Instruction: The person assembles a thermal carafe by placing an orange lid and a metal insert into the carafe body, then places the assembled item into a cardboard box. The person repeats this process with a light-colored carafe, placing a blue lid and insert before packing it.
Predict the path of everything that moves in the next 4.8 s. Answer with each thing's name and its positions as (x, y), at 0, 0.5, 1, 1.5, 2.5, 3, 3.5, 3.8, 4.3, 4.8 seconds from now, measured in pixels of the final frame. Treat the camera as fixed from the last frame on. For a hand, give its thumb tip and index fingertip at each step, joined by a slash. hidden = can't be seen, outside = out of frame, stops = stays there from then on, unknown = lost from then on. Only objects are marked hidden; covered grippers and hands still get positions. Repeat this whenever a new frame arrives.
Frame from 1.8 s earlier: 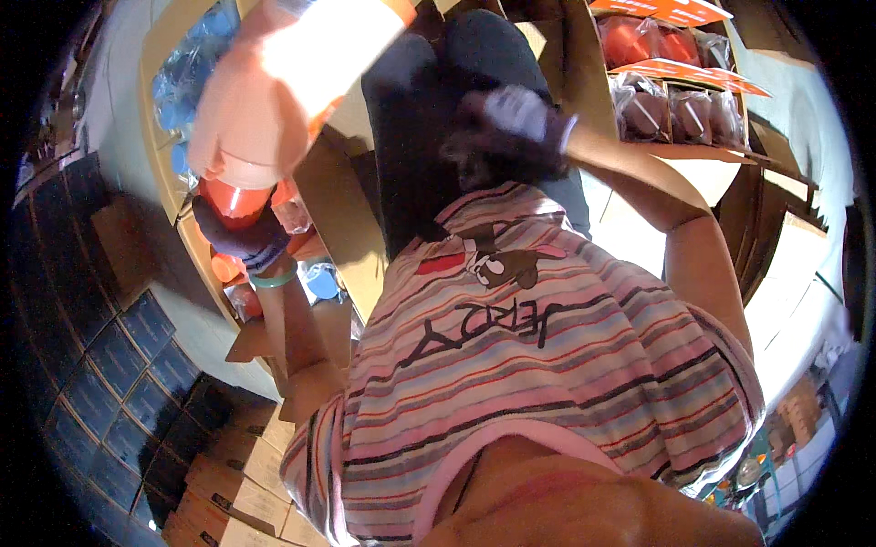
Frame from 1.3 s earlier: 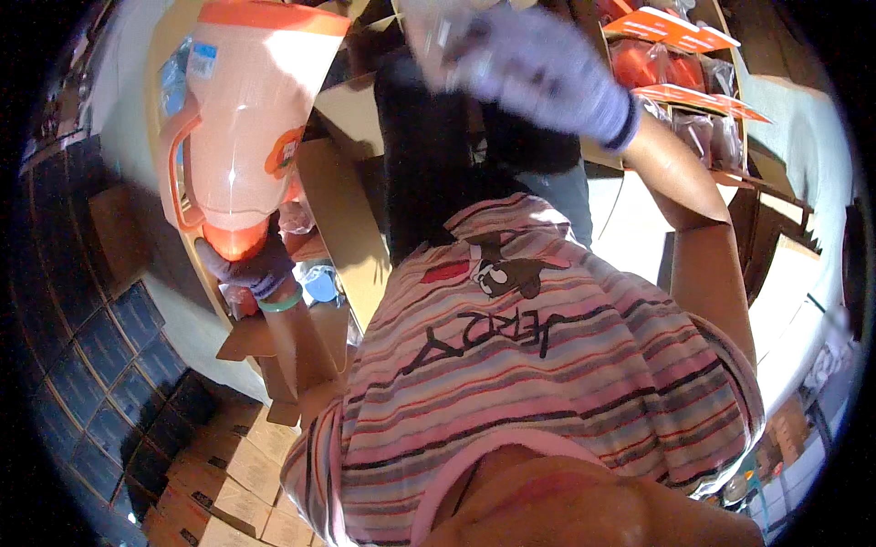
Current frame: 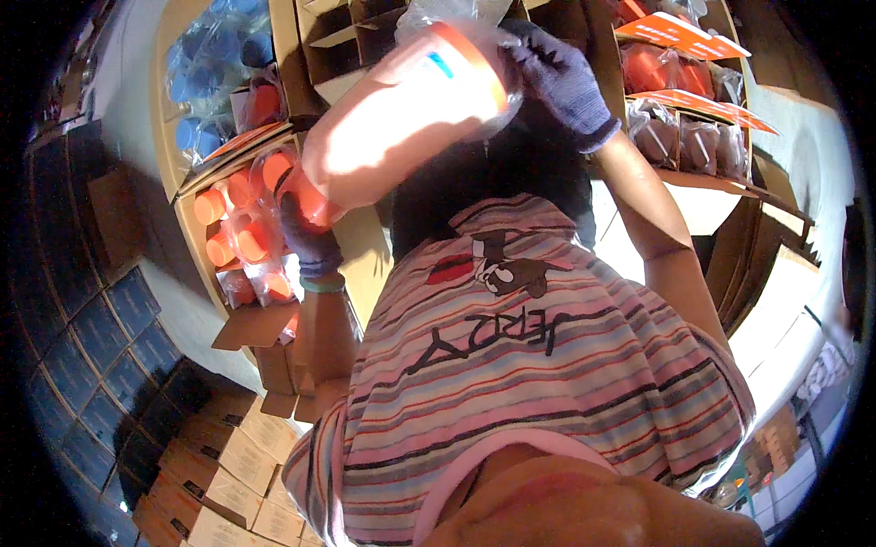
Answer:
pink carafe with orange cap and base: (397, 123) (435, 103) (479, 115) stops
clear plastic bag: (458, 25) (491, 84) (455, 155) stops
left hand: (294, 196)/(287, 172) (424, 128)/(373, 82) (352, 112)/(346, 85) (362, 56)/(343, 32) unknown
right hand: (513, 54)/(508, 48) (443, 254)/(431, 244) outside outside outside outside outside outside outside outside

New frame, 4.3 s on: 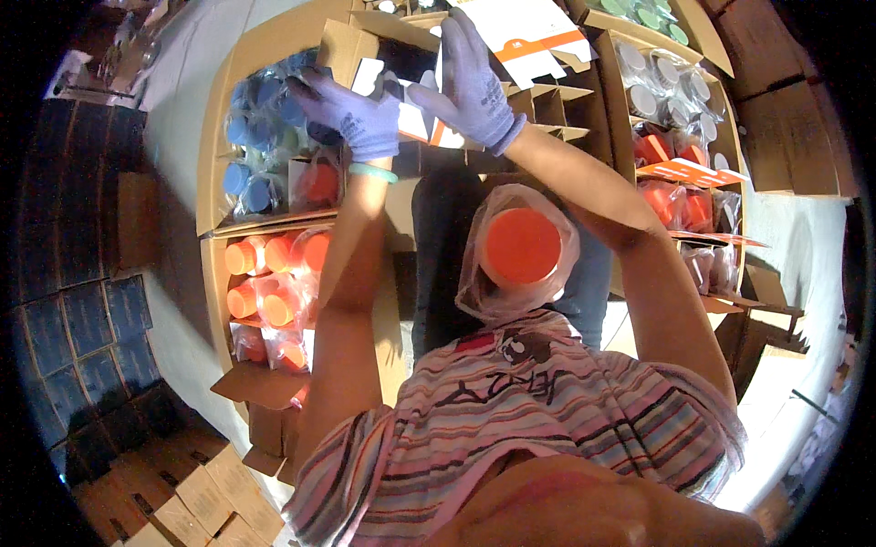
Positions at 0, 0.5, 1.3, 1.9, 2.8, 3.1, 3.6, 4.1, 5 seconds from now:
pink carafe with orange cap and base: (521, 252) (521, 252) (521, 252) (521, 252) (521, 252) (521, 252) (521, 252) (521, 252) (575, 215)
clear plastic bag: (504, 291) (504, 291) (504, 291) (504, 291) (504, 291) (504, 291) (504, 291) (504, 291) (592, 259)
white and orange product box: (400, 82) (424, 80) (469, 73) (451, 86) (582, 76) (560, 52) (503, 87) (533, 93) (529, 91)
left hand: (381, 75)/(323, 62) (416, 83)/(418, 49) (441, 68)/(421, 61) (438, 88)/(426, 80) (519, 108)/(469, 33) (454, 58)/outside (452, 103)/(436, 73) (503, 153)/(520, 115) (527, 150)/(545, 128)
right hand: (413, 94)/(447, 27) (437, 88)/(433, 63) (465, 52)/(471, 19) (479, 73)/(497, 32) (722, 75)/(640, 28) (674, 55)/(639, 28) (553, 64)/(585, 10) (581, 47)/(574, 25) (590, 242)/(594, 223)

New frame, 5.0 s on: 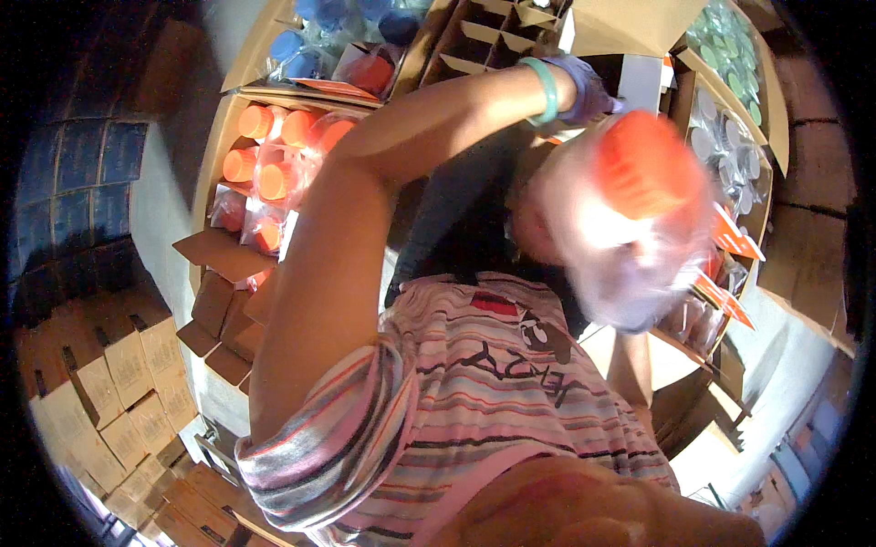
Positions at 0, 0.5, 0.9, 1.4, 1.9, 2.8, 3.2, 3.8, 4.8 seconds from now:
pink carafe with orange cap and base: (609, 198) (613, 53) (606, 49) (583, 59) (596, 65) (289, 18) (300, 40) (313, 64) (313, 64)
clear plastic bag: (616, 239) (607, 63) (598, 54) (568, 60) (568, 72) hidden hidden hidden hidden
white and orange product box: (616, 68) (590, 124) (606, 133) (579, 84) (569, 71) outside (295, 39) (303, 67) (303, 67)
pale green carafe with blue cap: hidden hidden hidden hidden (301, 69) (205, 74) (163, 182) (180, 154) (529, 167)
clear plastic bag: hidden hidden hidden hidden (307, 73) (187, 85) (142, 192) (148, 150) (489, 163)
round blue carafe base: hidden hidden hidden hidden hidden (273, 41) (216, 150) hidden hidden
left hand: (589, 118)/(612, 110) (570, 130)/(586, 112) (581, 127)/(590, 108) (582, 123)/(599, 110) (319, 71)/(311, 53) (113, 103)/(115, 102) (94, 212)/(96, 207) (121, 187)/(112, 166) (485, 191)/(466, 124)
right hand: (609, 233)/(619, 218) (723, 49)/(708, 45) (648, 75)/(679, 58) (628, 119)/(662, 90) (636, 124)/(614, 118) outside outside (315, 58)/(310, 36) (557, 195)/(569, 160)

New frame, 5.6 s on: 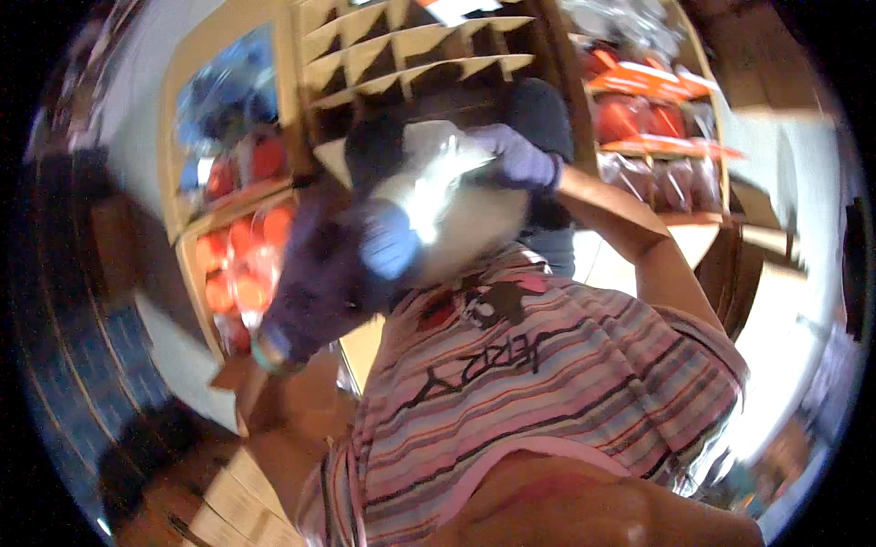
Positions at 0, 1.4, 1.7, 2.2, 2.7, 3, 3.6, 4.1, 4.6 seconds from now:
pale green carafe with blue cap: (438, 212) (408, 188) (427, 191) (385, 265) (452, 224) (492, 246) stops
round blue carafe base: hidden (498, 113) (503, 139) (475, 261) (523, 54) (441, 77) (441, 91) (433, 114) (417, 125)
silvery glass vacuum insert: outside outside outside outside outside outside outside (364, 9) outside
left hand: (356, 262)/(327, 205) (326, 265)/(309, 227) (393, 250)/(335, 178) (381, 222)/(376, 171) (390, 273)/(397, 178) (435, 208)/(424, 124) (373, 34)/(375, 32) (377, 12)/outside outside
right hand: (462, 186)/(443, 165) (501, 131)/(486, 69) (493, 140)/(477, 83) (493, 306)/(447, 266) (603, 28)/outside (479, 128)/(414, 10) (438, 107)/(412, 59) (427, 143)/(401, 97) (410, 143)/(391, 110)

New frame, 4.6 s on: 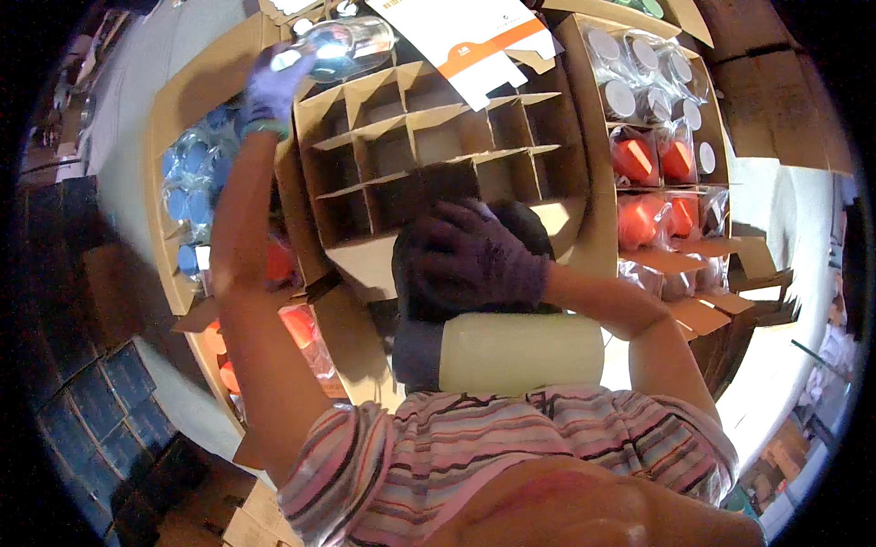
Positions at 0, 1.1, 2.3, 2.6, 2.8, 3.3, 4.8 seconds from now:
pale green carafe with blue cap: (506, 353) (471, 341) (487, 341) (461, 350) (399, 335) (400, 315) (409, 333)
round blue carafe base: (452, 260) (464, 289) (464, 289) (464, 289) (462, 283) (498, 304) (519, 344)
silvery glass vacuum insert: (342, 49) (645, 303) hidden hidden (429, 357) (426, 330) hidden
left hand: (317, 56)/(301, 47) (406, 413)/(392, 372) (422, 405)/(402, 359) (378, 405)/(366, 371) (336, 406)/(341, 372) (330, 395)/(350, 370) (282, 399)/(297, 349)
right hand: (446, 287)/(427, 251) (685, 316)/(694, 291) (564, 378)/(556, 340) (535, 383)/(522, 362) (493, 324)/(479, 283) (503, 370)/(449, 235) (515, 381)/(541, 322)

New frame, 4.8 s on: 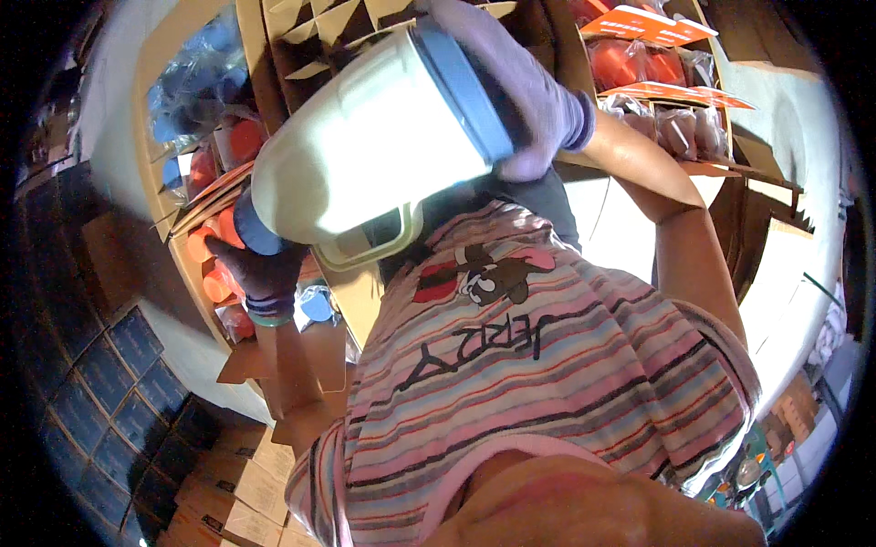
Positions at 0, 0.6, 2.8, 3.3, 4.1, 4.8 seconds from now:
pale green carafe with blue cap: (363, 150) (363, 133) (336, 125) (237, 147) (254, 182) (381, 163)
clear plastic bag: hidden hidden hidden (456, 68) (452, 103) (465, 89)
round blue carafe base: (465, 93) (509, 78) (439, 61) (250, 47) (254, 85) hidden
left hand: (223, 228)/(246, 181) (222, 202)/(263, 157) (237, 210)/(227, 196) (225, 254)/(203, 231) (282, 259)/(229, 270) (301, 227)/(275, 200)
right hand: (464, 121)/(452, 4) (520, 108)/outside (428, 46)/(426, 62) (530, 18)/outside (440, 153)/(435, 131) (477, 125)/(465, 124)

